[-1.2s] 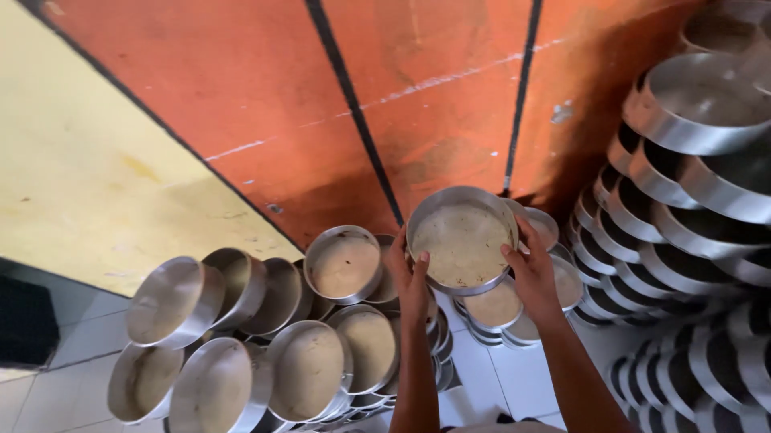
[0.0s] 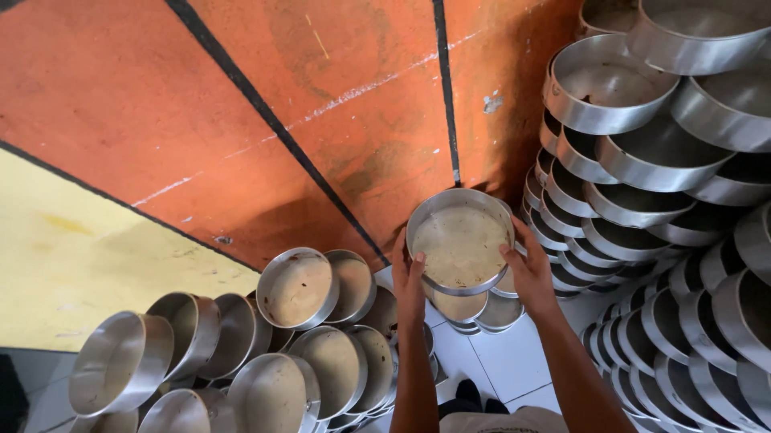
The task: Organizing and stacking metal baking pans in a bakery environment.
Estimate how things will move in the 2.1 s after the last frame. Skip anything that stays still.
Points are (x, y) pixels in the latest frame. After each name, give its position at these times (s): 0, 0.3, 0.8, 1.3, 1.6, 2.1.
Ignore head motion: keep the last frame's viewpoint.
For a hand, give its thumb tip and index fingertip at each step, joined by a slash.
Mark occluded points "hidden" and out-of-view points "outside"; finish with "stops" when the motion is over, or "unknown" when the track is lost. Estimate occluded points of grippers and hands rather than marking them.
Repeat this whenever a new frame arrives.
round metal baking pan: (460, 242) (474, 232) (484, 221) (492, 215) (498, 221) (489, 245)
left hand: (421, 254)/(406, 230) (433, 241)/(422, 216) (445, 227)/(435, 207) (457, 223)/(446, 206) (461, 230)/(453, 215) (455, 254)/(448, 241)
right hand: (503, 247)/(511, 220) (515, 239)/(526, 214) (525, 231)/(535, 207) (530, 222)/(537, 199) (535, 225)/(538, 202) (520, 256)/(527, 229)

